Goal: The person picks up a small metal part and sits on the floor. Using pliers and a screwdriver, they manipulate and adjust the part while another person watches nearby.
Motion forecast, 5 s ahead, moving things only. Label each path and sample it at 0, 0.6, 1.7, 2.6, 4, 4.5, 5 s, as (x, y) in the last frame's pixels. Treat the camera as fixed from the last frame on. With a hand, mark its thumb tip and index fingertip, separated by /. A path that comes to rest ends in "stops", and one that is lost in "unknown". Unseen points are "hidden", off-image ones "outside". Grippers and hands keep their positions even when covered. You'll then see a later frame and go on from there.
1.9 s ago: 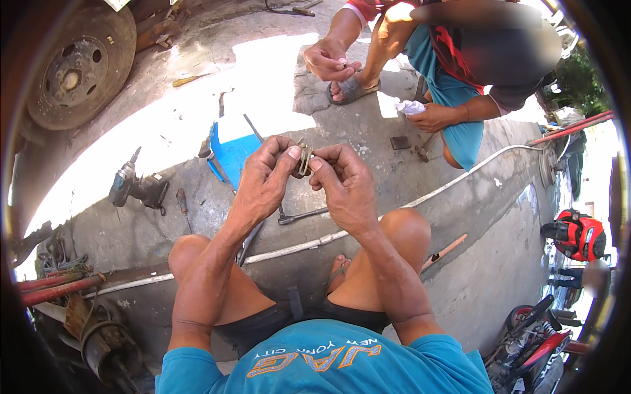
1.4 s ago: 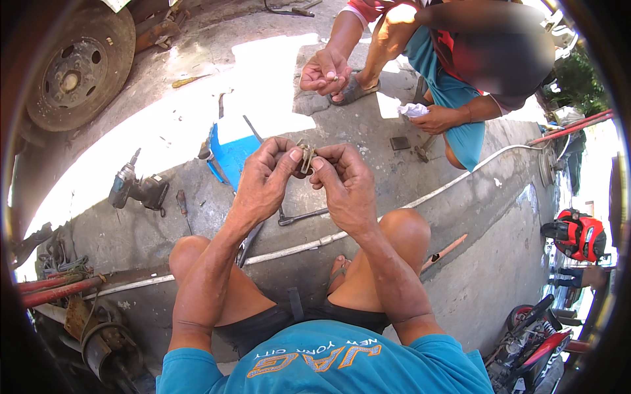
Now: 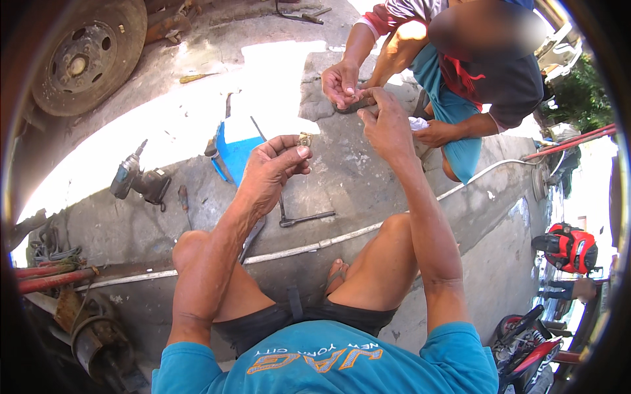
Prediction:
small brass metal clamp part: (305, 142) (306, 145) (300, 139) (298, 132) (286, 127) stops
small silver nut: hidden (359, 101) (333, 118) (330, 122) (308, 126) hidden hidden
left hand: (307, 149)/(308, 144) (309, 156)/(306, 146) (303, 147)/(300, 141) (301, 143)/(296, 134) (288, 137)/(284, 128) (295, 139)/(293, 134) (292, 138)/(288, 128)
right hand: (360, 110)/(366, 99) (361, 100)/(362, 103) (339, 122)/(330, 109) (336, 121)/(327, 115) (313, 130)/(309, 122) (303, 137)/(300, 127) (304, 136)/(302, 125)

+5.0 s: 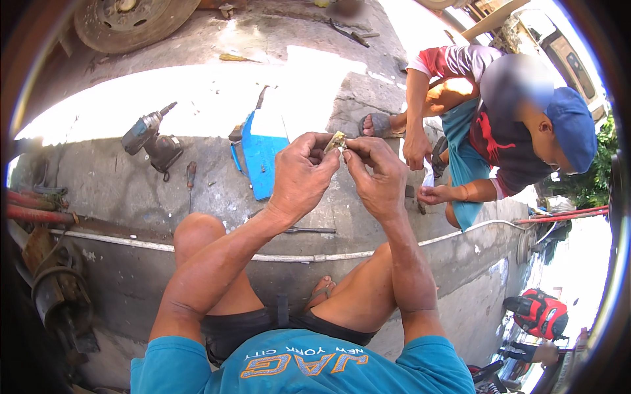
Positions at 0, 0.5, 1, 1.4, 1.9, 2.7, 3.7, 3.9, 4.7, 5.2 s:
small brass metal clamp part: (337, 141) (334, 140) (336, 140) (338, 143) (339, 144) (345, 145) (347, 151) stops
left hand: (338, 151)/(334, 140) (336, 149)/(326, 139) (335, 152)/(327, 137) (337, 154)/(328, 142) (336, 156)/(328, 147) (337, 149)/(336, 146) (337, 146)/(341, 145) (338, 149)/(340, 146) (340, 154)/(342, 148) (339, 158)/(344, 150)

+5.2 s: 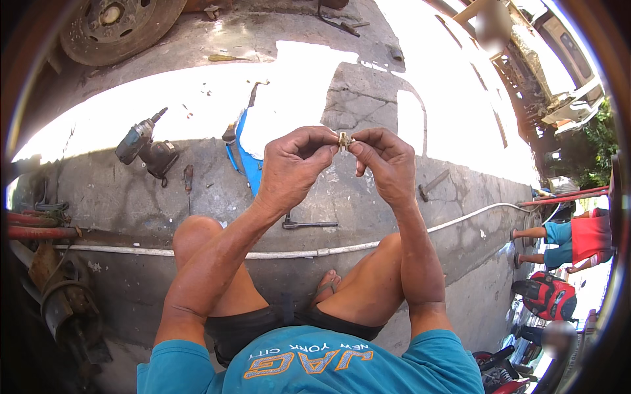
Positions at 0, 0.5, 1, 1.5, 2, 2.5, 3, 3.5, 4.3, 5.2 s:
small brass metal clamp part: (343, 141) (345, 148) (343, 153) (346, 155) (348, 155) (357, 146) (364, 144) (363, 157) (351, 148) (326, 138)
small silver nut: (351, 141) hidden hidden hidden hidden hidden hidden hidden hidden (368, 143)
left hand: (332, 149)/(336, 141) (335, 154)/(339, 146) (334, 152)/(336, 145) (337, 155)/(338, 146) (338, 157)/(339, 149) (348, 152)/(349, 143) (356, 151)/(355, 146) (354, 149)/(345, 154) (340, 143)/(341, 145) (315, 125)/(330, 138)
right hand: (353, 144)/(352, 139) (353, 141)/(353, 150) (353, 155)/(353, 158) (354, 159)/(357, 158) (357, 154)/(359, 160) (369, 137)/(364, 159) (376, 133)/(369, 155) (374, 136)/(361, 157) (360, 139)/(355, 155) (373, 148)/(365, 137)

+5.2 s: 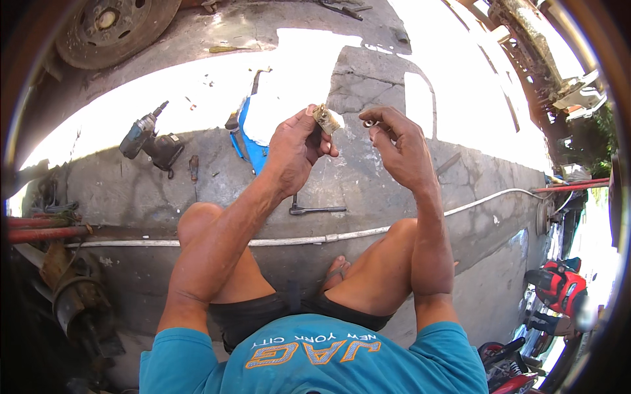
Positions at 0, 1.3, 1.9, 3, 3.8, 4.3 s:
small brass metal clamp part: (324, 119) (340, 118) (339, 119) (320, 107) (346, 112) hidden
small silver nut: (369, 123) (345, 117) (348, 116) hidden hidden hidden
left hand: (311, 107)/(328, 119) (337, 127)/(341, 115) (343, 132)/(336, 111) (317, 113)/(315, 103) (345, 115)/(341, 108) (355, 114)/(354, 105)
right hand: (374, 127)/(366, 117) (349, 130)/(346, 109) (352, 127)/(351, 114) (333, 114)/(331, 112) (361, 120)/(358, 115) (361, 121)/(368, 116)

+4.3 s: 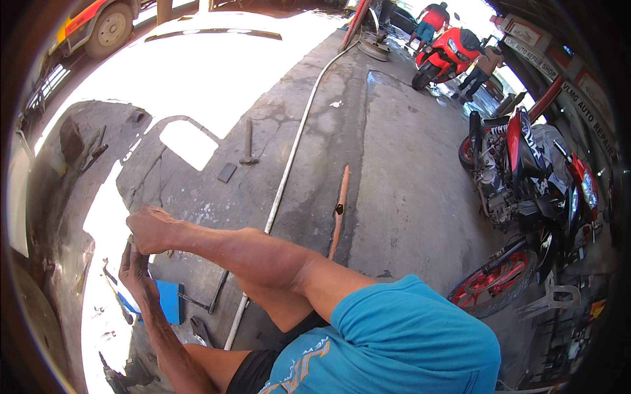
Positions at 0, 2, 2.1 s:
left hand: (132, 247)/(132, 237) (131, 273)/(125, 264) (130, 276)/(124, 268)
right hand: (139, 243)/(140, 233) (130, 265)/(137, 262) (127, 268)/(135, 266)

